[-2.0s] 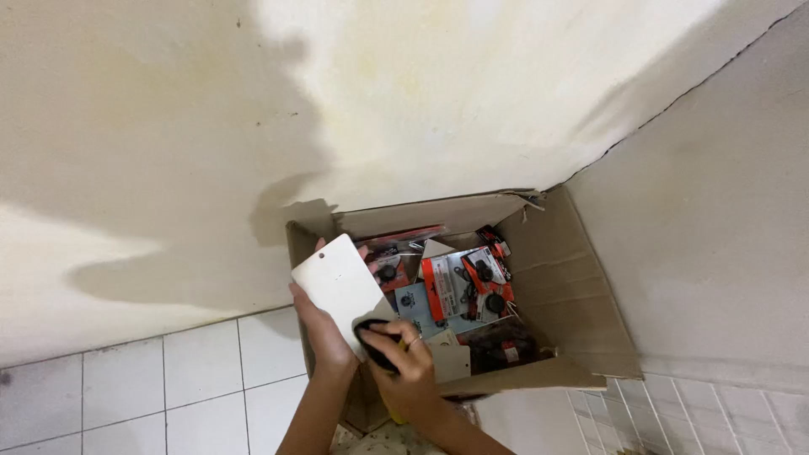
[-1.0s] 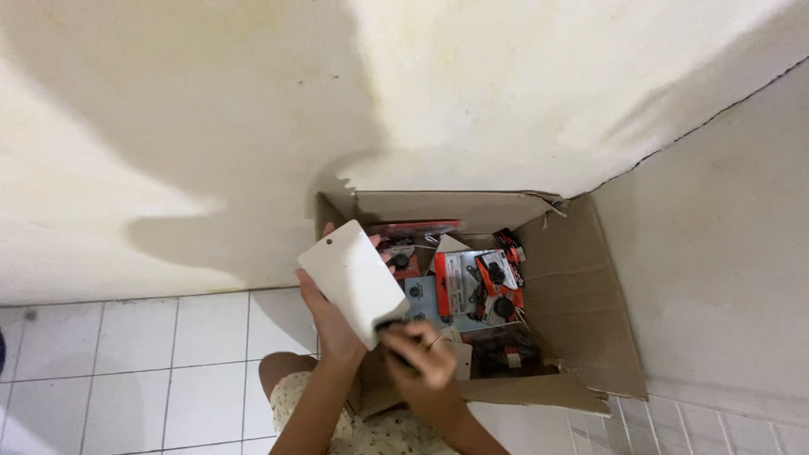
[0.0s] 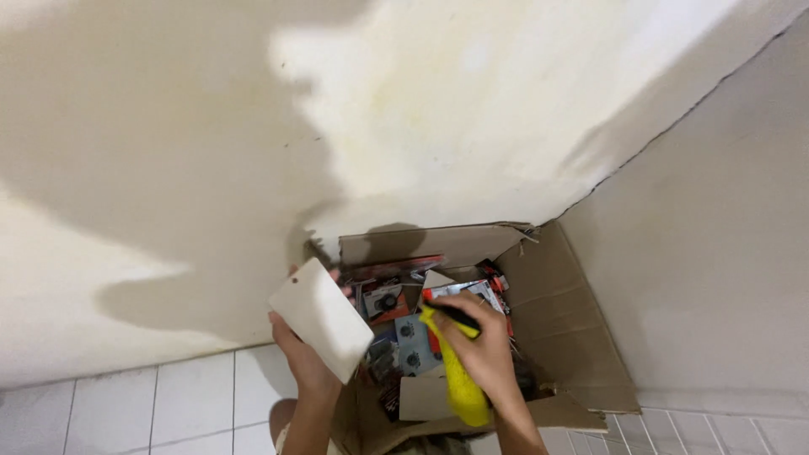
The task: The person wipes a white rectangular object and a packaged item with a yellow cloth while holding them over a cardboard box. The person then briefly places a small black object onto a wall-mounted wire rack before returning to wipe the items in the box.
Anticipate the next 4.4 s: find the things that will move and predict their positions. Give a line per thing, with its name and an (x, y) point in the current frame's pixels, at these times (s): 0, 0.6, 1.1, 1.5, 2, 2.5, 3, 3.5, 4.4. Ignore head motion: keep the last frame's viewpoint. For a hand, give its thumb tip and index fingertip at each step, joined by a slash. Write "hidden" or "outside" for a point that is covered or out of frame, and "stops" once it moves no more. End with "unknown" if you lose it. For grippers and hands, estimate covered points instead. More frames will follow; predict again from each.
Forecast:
yellow and black cloth: (460, 364) (390, 323) (384, 310) (377, 296) (391, 296) (398, 367) (395, 358) (387, 369) (406, 382)
grey blister pack with white back: (320, 318) (361, 325) (357, 343) (345, 328) (358, 346) (344, 316) (346, 331) (373, 320) (334, 328)
left hand: (274, 309)/(305, 266) (332, 305)/(374, 294) (327, 316)/(360, 299) (303, 309)/(336, 287) (328, 331)/(340, 320) (328, 307)/(308, 280) (294, 319)/(350, 281) (331, 310)/(393, 295) (267, 324)/(341, 279)
right hand: (432, 327)/(427, 311) (380, 320)/(385, 305) (365, 300)/(372, 282) (356, 293)/(359, 272) (379, 287)/(385, 275) (377, 342)/(386, 335) (382, 337)/(380, 323) (373, 357)/(371, 337) (398, 370)/(389, 343)

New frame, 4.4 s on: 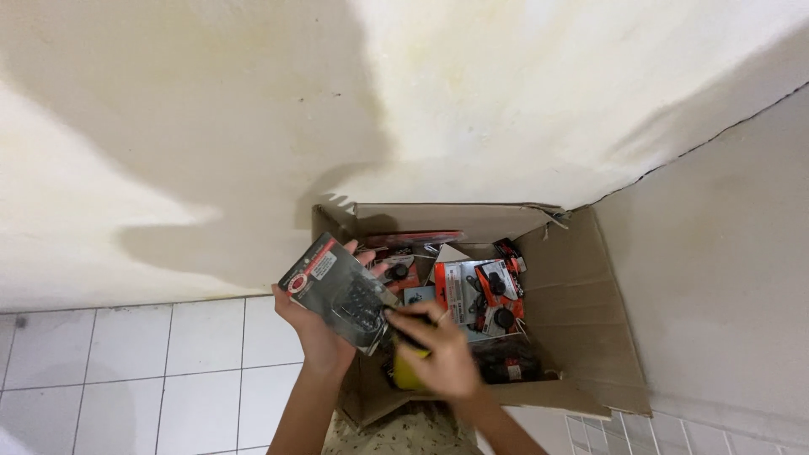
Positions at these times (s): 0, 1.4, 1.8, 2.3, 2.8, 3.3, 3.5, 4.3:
yellow and black cloth: (408, 354) (422, 310) (425, 313) (398, 314) (396, 310) (444, 275) (469, 278) (426, 300)
grey blister pack with white back: (339, 293) (377, 314) (389, 334) (394, 350) (382, 335) (383, 325) (387, 322) (393, 342)
left hand: (270, 283)/(349, 243) (395, 310)/(398, 297) (356, 279)/(418, 279) (373, 289)/(400, 299) (358, 273)/(404, 273) (346, 275)/(393, 266) (353, 279)/(403, 274) (369, 291)/(403, 291)
right hand: (401, 340)/(394, 313) (412, 301)/(427, 273) (433, 310)/(426, 294) (426, 315)/(404, 300) (428, 306)/(403, 295) (425, 298)/(440, 276) (442, 293)/(457, 264) (407, 296)/(416, 281)

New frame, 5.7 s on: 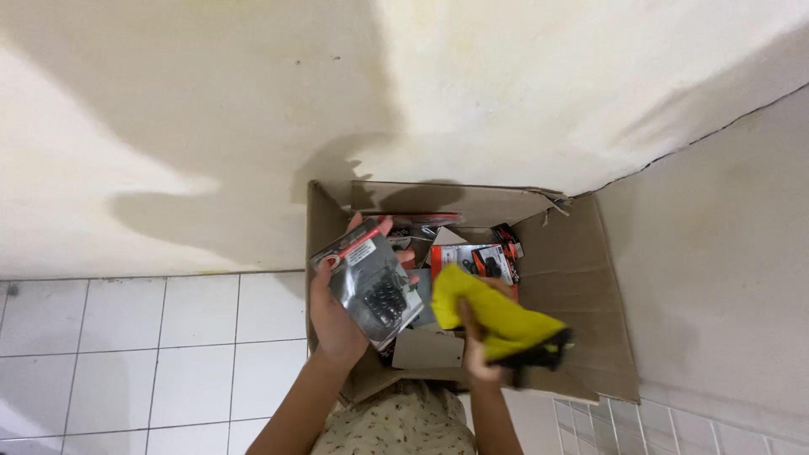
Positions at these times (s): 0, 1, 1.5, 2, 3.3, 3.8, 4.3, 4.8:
yellow and black cloth: (498, 322) (448, 348) (394, 368) (415, 324) (392, 397) (415, 277) (415, 277) hidden
grey blister pack with white back: (369, 283) (391, 286) (403, 274) (381, 302) (379, 286) (404, 313) (419, 426) outside
left hand: (320, 254)/(360, 215) (347, 262)/(379, 220) (354, 268)/(398, 237) (360, 287)/(394, 279) (328, 258)/(375, 227) (386, 274)/(403, 267) (377, 371)/(376, 385) outside
right hand: (473, 305)/(486, 286) (422, 317)/(442, 290) (385, 329)/(388, 317) (406, 291)/(419, 273) (407, 366)/(410, 348) (478, 340)/(470, 316) outside outside

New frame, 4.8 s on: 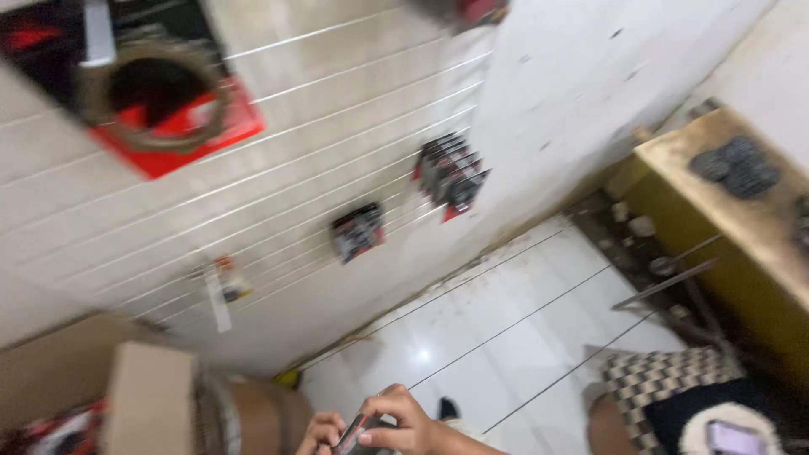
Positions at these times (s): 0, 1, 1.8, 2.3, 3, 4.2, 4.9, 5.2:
grey blister pack with white back: (360, 437) (639, 3) outside outside outside (599, 25) (518, 51) (518, 51)
left hand: (325, 442)/(336, 434) (565, 114)/(561, 108) (546, 124)/(527, 110) (559, 111)/(521, 112) (562, 117)/(529, 113) (552, 144)/(512, 131) unknown
right hand: (361, 440)/(366, 430) (577, 128)/(581, 134) (561, 113)/(581, 75) (583, 92)/(572, 80) (597, 96)/(583, 84) (589, 114)/(561, 108) unknown

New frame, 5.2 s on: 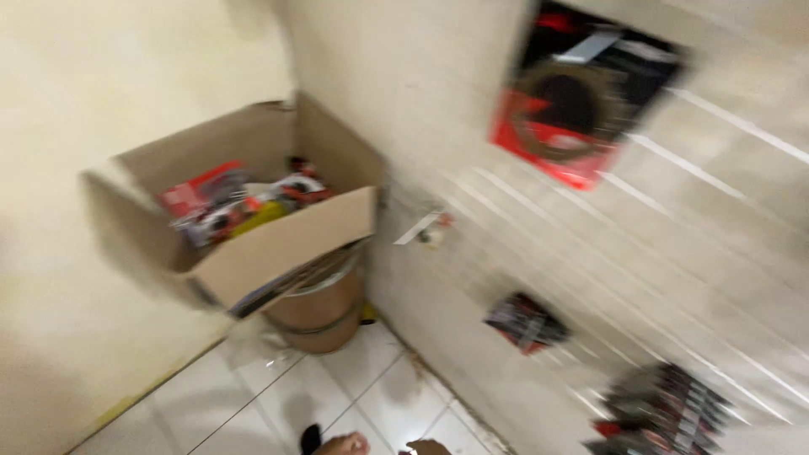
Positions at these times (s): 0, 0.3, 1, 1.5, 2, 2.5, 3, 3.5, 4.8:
yellow and black cloth: (259, 220) (259, 220) (259, 220) (112, 197) (188, 233) (57, 163) (65, 219) (9, 271) outside
grey blister pack with white back: hidden hidden (127, 303) (127, 303) (108, 285) outside outside outside outside
left hand: (363, 447)/(362, 443) (267, 408)/(277, 400) (103, 332)/(110, 336) (124, 322)/(128, 323) (112, 314)/(117, 319) outside/(70, 290) outside/(9, 270) outside outside/(62, 287)
right hand: (395, 451)/(401, 438) (260, 438)/(257, 422) (91, 266)/(94, 249) (121, 237)/(105, 228) (191, 286)/(188, 277) (48, 230)/(54, 231) (63, 240)/(36, 194) (42, 277)/(9, 262) outside

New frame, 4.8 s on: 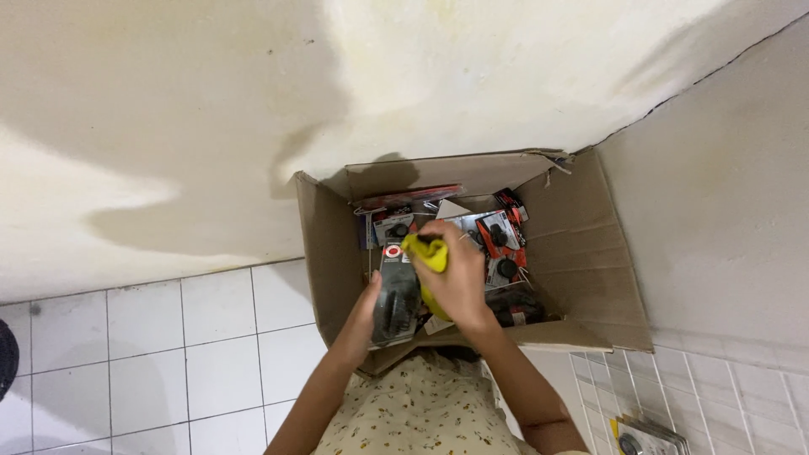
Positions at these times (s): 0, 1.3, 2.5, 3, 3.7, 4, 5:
yellow and black cloth: (429, 260) (422, 265) (408, 325) (431, 282) (423, 259) (399, 270) (409, 273)
grey blister pack with white back: (397, 294) (389, 284) (361, 263) (389, 275) (394, 283) stops
left hand: (375, 275)/(397, 275) (359, 271)/(391, 266) (311, 261)/(356, 222) (352, 264)/(391, 240) (362, 268)/(379, 263) (366, 263)/(393, 257) (368, 266)/(381, 254)
right hand: (407, 257)/(419, 237) (412, 272)/(407, 253) (391, 318)/(408, 308) (415, 272)/(430, 255) (410, 251)/(412, 235) (387, 261)/(395, 243) (411, 271)/(403, 254)

